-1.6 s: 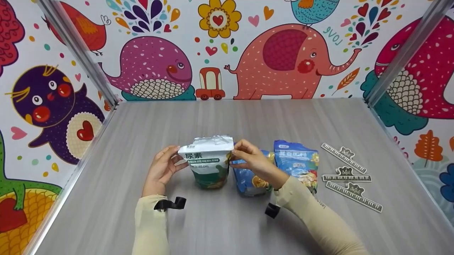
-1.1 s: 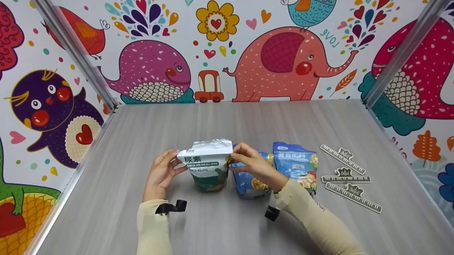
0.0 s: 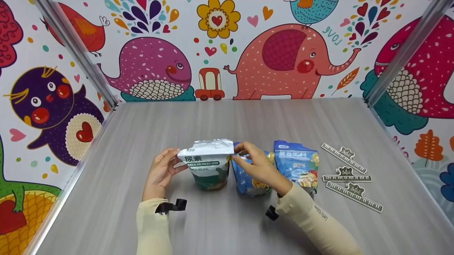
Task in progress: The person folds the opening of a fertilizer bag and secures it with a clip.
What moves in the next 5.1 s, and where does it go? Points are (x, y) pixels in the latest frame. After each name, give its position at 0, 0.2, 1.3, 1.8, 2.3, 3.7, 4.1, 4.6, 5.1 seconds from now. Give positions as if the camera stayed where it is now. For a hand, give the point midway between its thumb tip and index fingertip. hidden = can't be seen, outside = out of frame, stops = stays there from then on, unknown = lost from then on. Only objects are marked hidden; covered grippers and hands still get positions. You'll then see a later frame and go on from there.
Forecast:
right hand: (232, 158) (234, 156) (216, 164) (212, 164) stops

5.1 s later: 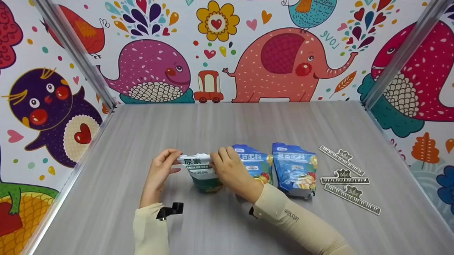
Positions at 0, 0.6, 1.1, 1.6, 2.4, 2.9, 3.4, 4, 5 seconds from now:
left hand: (181, 156) (186, 158) (195, 160) (200, 162) (203, 163) (201, 165) (201, 165) (199, 165) (191, 166)

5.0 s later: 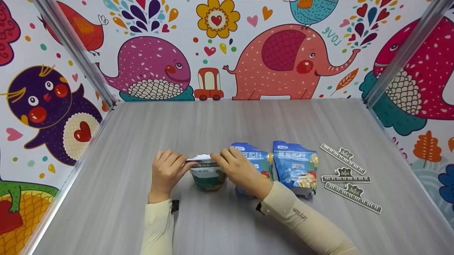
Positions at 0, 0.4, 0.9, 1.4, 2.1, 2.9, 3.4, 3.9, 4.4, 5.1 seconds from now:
right hand: (214, 165) (217, 163) (223, 165) (225, 164) (226, 164) (226, 166) (231, 162) (250, 156) (269, 153) (289, 150)

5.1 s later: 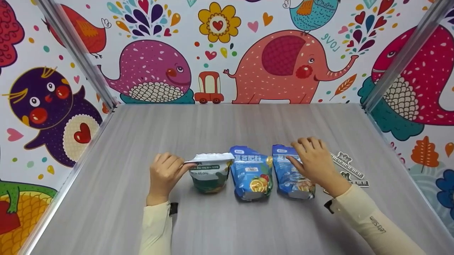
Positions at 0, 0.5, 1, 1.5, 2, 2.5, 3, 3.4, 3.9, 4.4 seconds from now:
right hand: (289, 154) (302, 153) (312, 152) (321, 150) (330, 150) (335, 149) (336, 149) (337, 150) (333, 152) (331, 157)

